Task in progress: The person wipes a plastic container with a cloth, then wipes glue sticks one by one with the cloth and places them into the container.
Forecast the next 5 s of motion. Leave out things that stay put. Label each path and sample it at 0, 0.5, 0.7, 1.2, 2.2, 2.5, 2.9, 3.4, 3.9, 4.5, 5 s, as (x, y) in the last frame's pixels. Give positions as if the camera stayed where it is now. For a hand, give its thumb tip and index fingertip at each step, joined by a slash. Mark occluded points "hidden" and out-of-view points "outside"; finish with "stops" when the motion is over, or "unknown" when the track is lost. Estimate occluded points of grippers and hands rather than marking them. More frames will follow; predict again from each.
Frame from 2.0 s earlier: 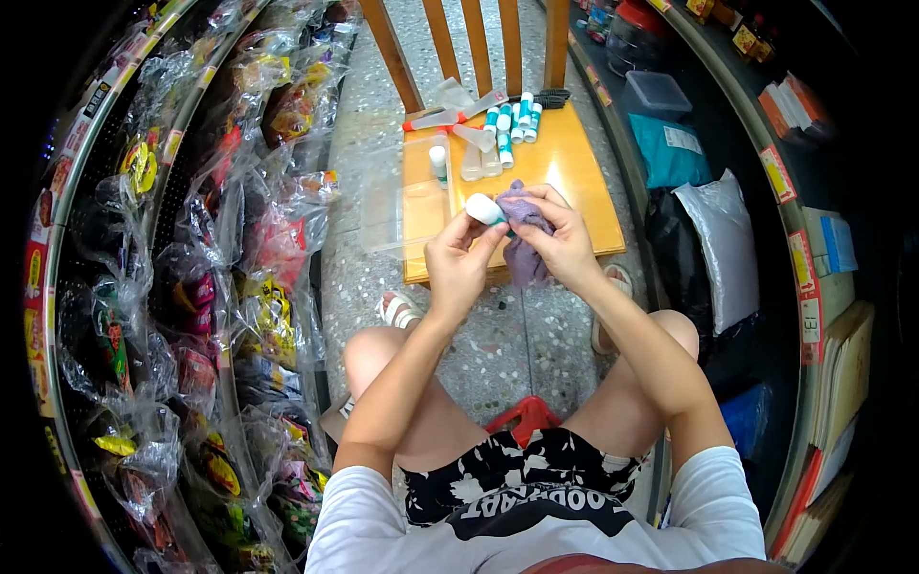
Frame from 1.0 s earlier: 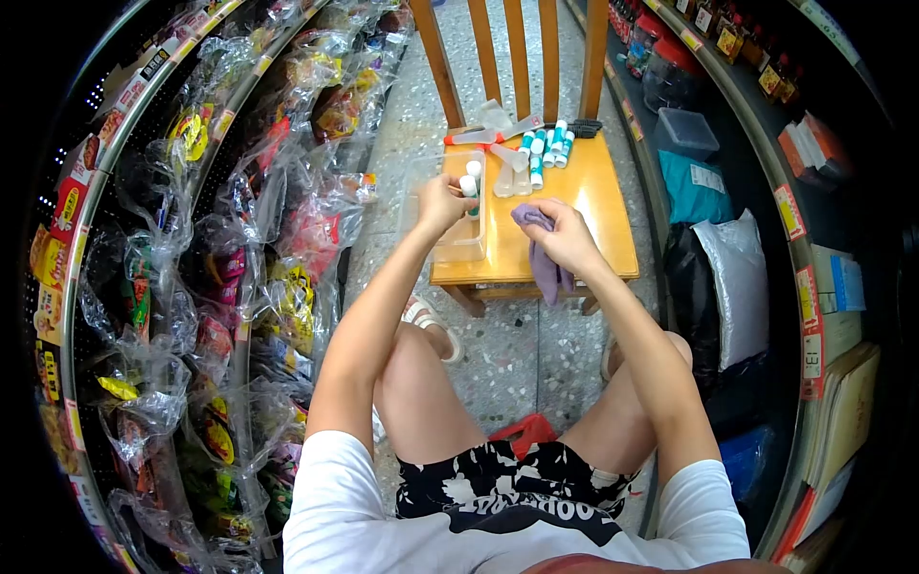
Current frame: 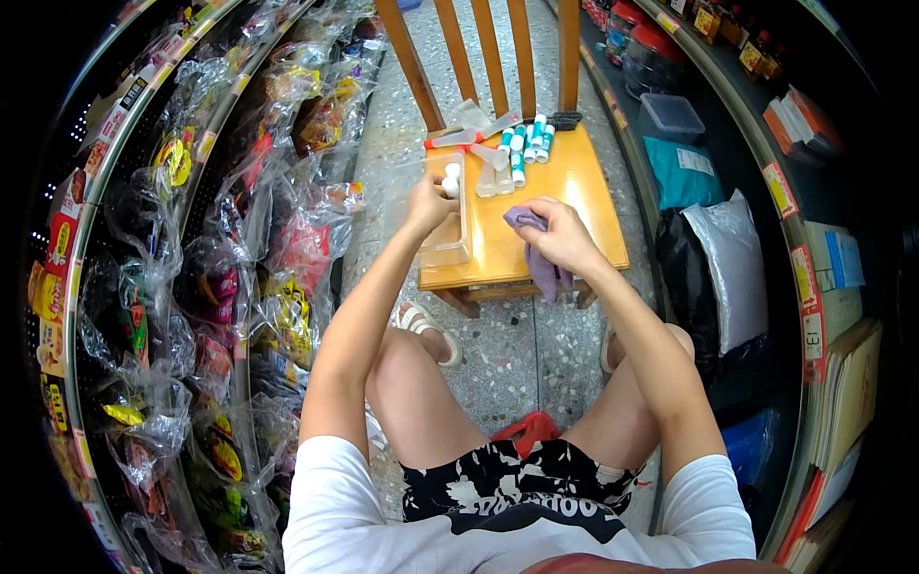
purple cloth: (538, 255) (561, 244) (577, 234) (597, 233) (592, 242) (564, 221) (534, 227) (542, 213) (538, 213) (520, 227) (555, 209)
teal and white glue stick: (517, 168) (517, 168) (518, 167) (521, 166) (525, 206) (533, 194) (539, 189) (521, 215) (524, 213) (532, 196) (534, 207)
left hand: (460, 206)/(446, 183) (485, 163)/(481, 134) (527, 170)/(524, 153) (526, 195)/(521, 183) (522, 225)/(518, 237) (516, 214)/(530, 219) (516, 215)/(536, 216) (511, 229)/(523, 227) (517, 232)/(521, 220) (515, 232)/(514, 212) (523, 227)/(527, 218)
right hand: (520, 226)/(517, 215) (545, 207)/(546, 195) (567, 194)/(570, 183) (587, 192)/(590, 180) (579, 196)/(579, 188) (563, 214)/(554, 194) (546, 231)/(532, 209) (550, 208)/(535, 185) (552, 212)/(539, 191) (532, 234)/(517, 213) (562, 193)/(554, 171)

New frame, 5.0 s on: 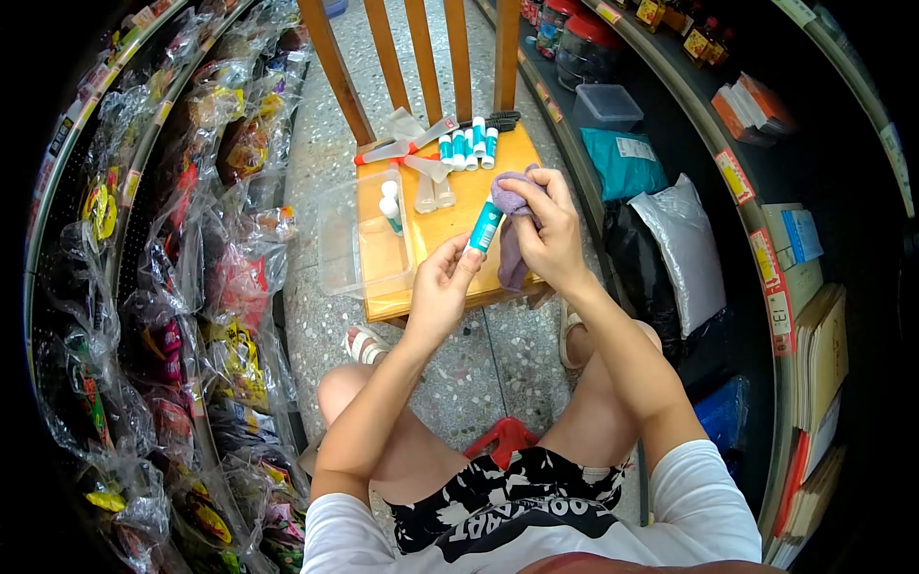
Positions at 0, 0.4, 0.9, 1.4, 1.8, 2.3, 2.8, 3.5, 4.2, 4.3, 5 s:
purple cloth: (511, 227) (470, 256) (516, 236) (504, 231) (478, 249) (510, 251) (485, 242) (508, 253) (478, 261) (491, 252) (526, 258)
teal and white glue stick: (487, 225) (471, 207) (487, 232) (480, 235) (471, 213) (484, 240) (472, 217) (482, 245) (469, 221) (469, 247) (486, 253)
left hand: (477, 249)/(479, 237) (447, 238)/(470, 228) (467, 247)/(496, 247) (461, 242)/(482, 240) (449, 242)/(473, 235) (463, 247)/(486, 251) (453, 238)/(472, 231) (464, 248)/(486, 256) (440, 238)/(469, 249) (446, 240)/(476, 253) (489, 276)/(480, 254)
right hand: (518, 208)/(508, 185) (486, 261)/(464, 241) (518, 219)/(501, 194) (512, 222)/(496, 195) (488, 257)/(468, 239) (507, 219)/(498, 199) (493, 247)/(478, 225) (506, 223)/(495, 202) (488, 265)/(466, 244) (498, 248)/(479, 223) (516, 243)/(501, 228)

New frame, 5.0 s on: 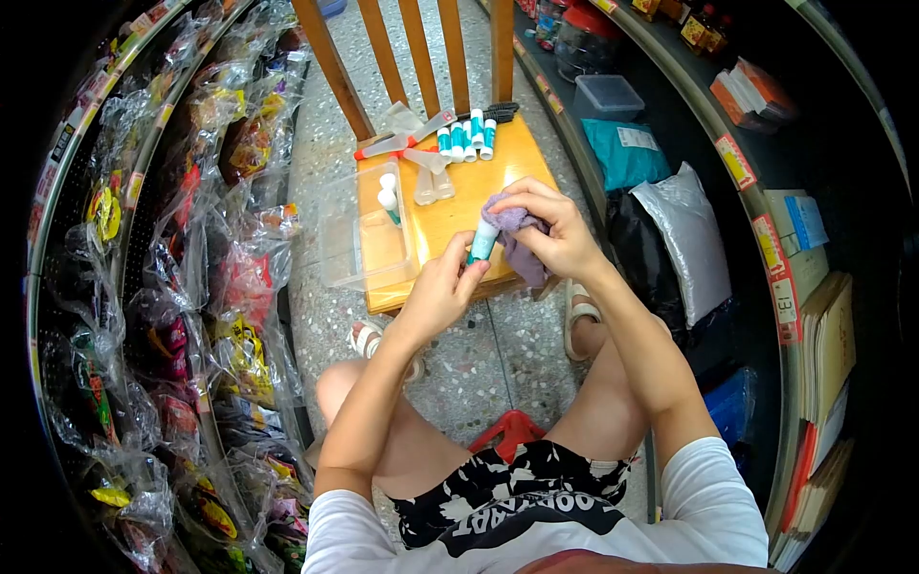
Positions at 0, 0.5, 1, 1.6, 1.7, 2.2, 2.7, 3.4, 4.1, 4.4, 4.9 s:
purple cloth: (521, 244) (536, 267) (532, 270) (500, 236) (498, 232) (512, 277) (486, 256) (458, 270) stops
teal and white glue stick: (482, 241) (495, 252) (481, 230) (470, 213) (458, 214) (448, 206) (373, 203) (388, 219) stops
left hand: (486, 264)/(477, 243) (489, 271)/(482, 244) (489, 252)/(483, 235) (457, 212)/(477, 209) (455, 212)/(473, 208) (458, 212)/(462, 205) (390, 213)/(377, 201) (392, 237)/(382, 227) (393, 233)/(379, 209) (401, 237)/(401, 212) (400, 239)/(396, 221)
right hand: (512, 230)/(496, 215) (517, 234)/(501, 224) (512, 228)/(498, 215) (512, 248)/(494, 231) (509, 246)/(490, 226) (501, 243)/(486, 234) (464, 224)/(455, 217) (417, 240)/(407, 234) stops

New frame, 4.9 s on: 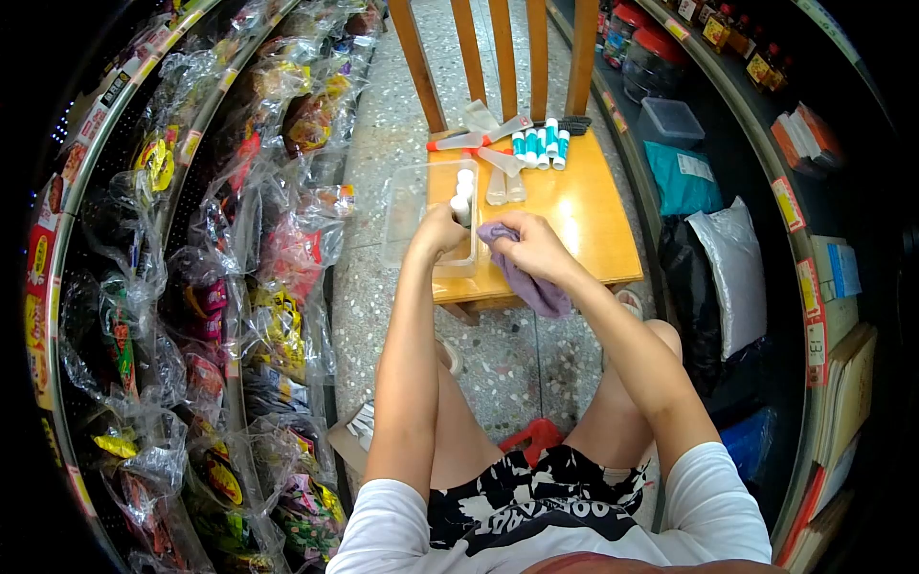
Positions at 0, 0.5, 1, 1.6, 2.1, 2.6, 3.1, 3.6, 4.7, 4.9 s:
purple cloth: (530, 278) (554, 238) (585, 233) (569, 225) (563, 229) (565, 247) (609, 259) (613, 253) stops
left hand: (469, 234)/(465, 217) (443, 205)/(437, 184) (554, 237)/(549, 240) (559, 195)/(549, 166) (559, 254)/(547, 232) (553, 229)/(557, 227) (607, 227)/(604, 227) (610, 201)/(610, 209) (563, 153)/(547, 144) (566, 159)/(553, 157)
right hand: (494, 239)/(485, 235) (576, 184)/(566, 180) (617, 188)/(604, 189) (588, 252)/(601, 198) (621, 244)/(617, 231) (591, 251)/(591, 238) (620, 225)/(614, 212) (622, 208)/(623, 187) (618, 206)/(617, 187) (616, 206)/(615, 189)

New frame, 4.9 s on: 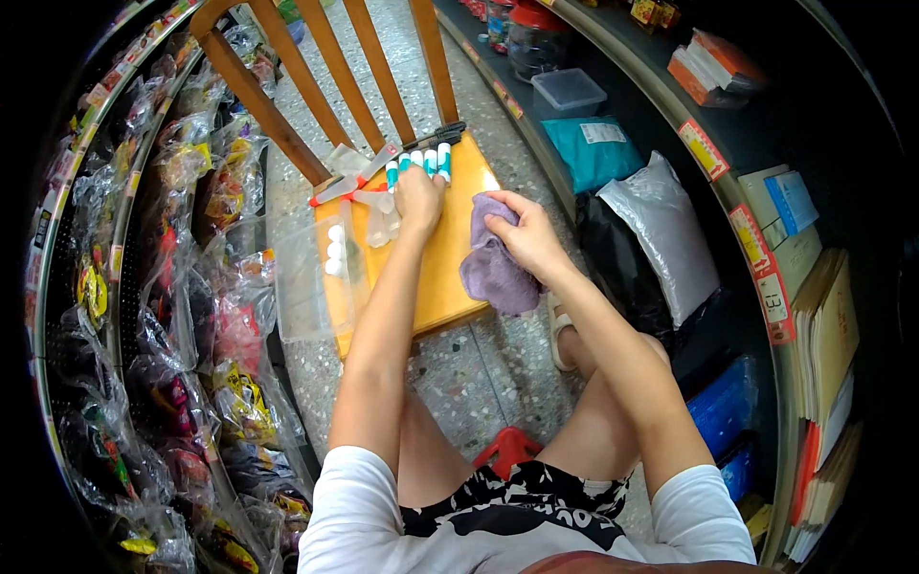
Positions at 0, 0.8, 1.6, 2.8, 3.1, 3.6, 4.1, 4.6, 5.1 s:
purple cloth: (497, 261) (503, 250) (465, 257) (447, 266) (423, 292) (465, 289) (477, 299) (480, 299) (462, 279)
teal and white glue stick: (418, 164) (428, 267) (406, 264) (431, 273) (420, 251) (436, 272) (435, 284) (436, 286) (423, 267)
left hand: (438, 177)/(425, 179) (413, 284)/(423, 282) (399, 288)/(409, 278) (422, 287)/(433, 264) (414, 287)/(420, 260) (430, 296)/(431, 266) (423, 307)/(431, 276) (424, 313)/(436, 279) (410, 294)/(427, 267)
right hand: (487, 218)/(485, 198) (493, 196)/(488, 169) (440, 209)/(437, 189) (451, 253)/(430, 240) (434, 290)/(412, 278) (460, 240)/(437, 227) (466, 251)/(441, 241) (466, 250)/(441, 243) (464, 234)/(440, 216)

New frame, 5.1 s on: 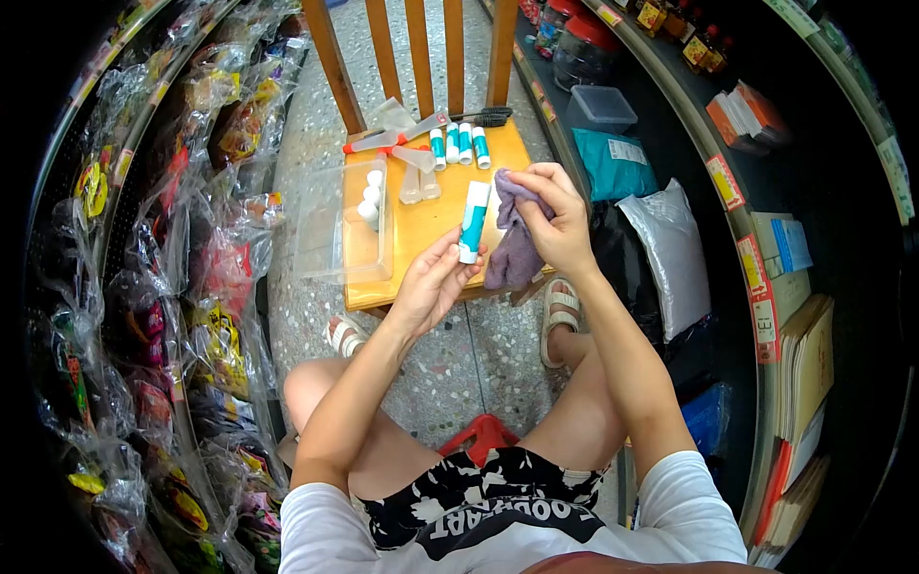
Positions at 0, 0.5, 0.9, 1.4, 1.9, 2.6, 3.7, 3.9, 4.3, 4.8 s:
purple cloth: (514, 240) (468, 236) (500, 241) (506, 245) (461, 240) (503, 253) (487, 255) (491, 246) (495, 253) (459, 244)
teal and white glue stick: (472, 222) (458, 205) (475, 227) (472, 220) (451, 202) (472, 228) (463, 224) (468, 228) (467, 229) (452, 213)
left hand: (454, 246)/(471, 226) (441, 234)/(455, 217) (455, 244)/(473, 225) (451, 233)/(469, 219) (431, 228)/(452, 215) (453, 240)/(475, 235) (444, 235)/(466, 230) (451, 236)/(473, 232) (450, 236)/(472, 232) (431, 233)/(453, 225)
right hand: (524, 199)/(509, 176) (475, 246)/(456, 234) (500, 212)/(480, 199) (505, 195)/(490, 174) (469, 238)/(446, 223) (503, 201)/(488, 180) (486, 223)/(465, 203) (497, 207)/(476, 186) (499, 204)/(482, 180) (468, 248)/(446, 237)

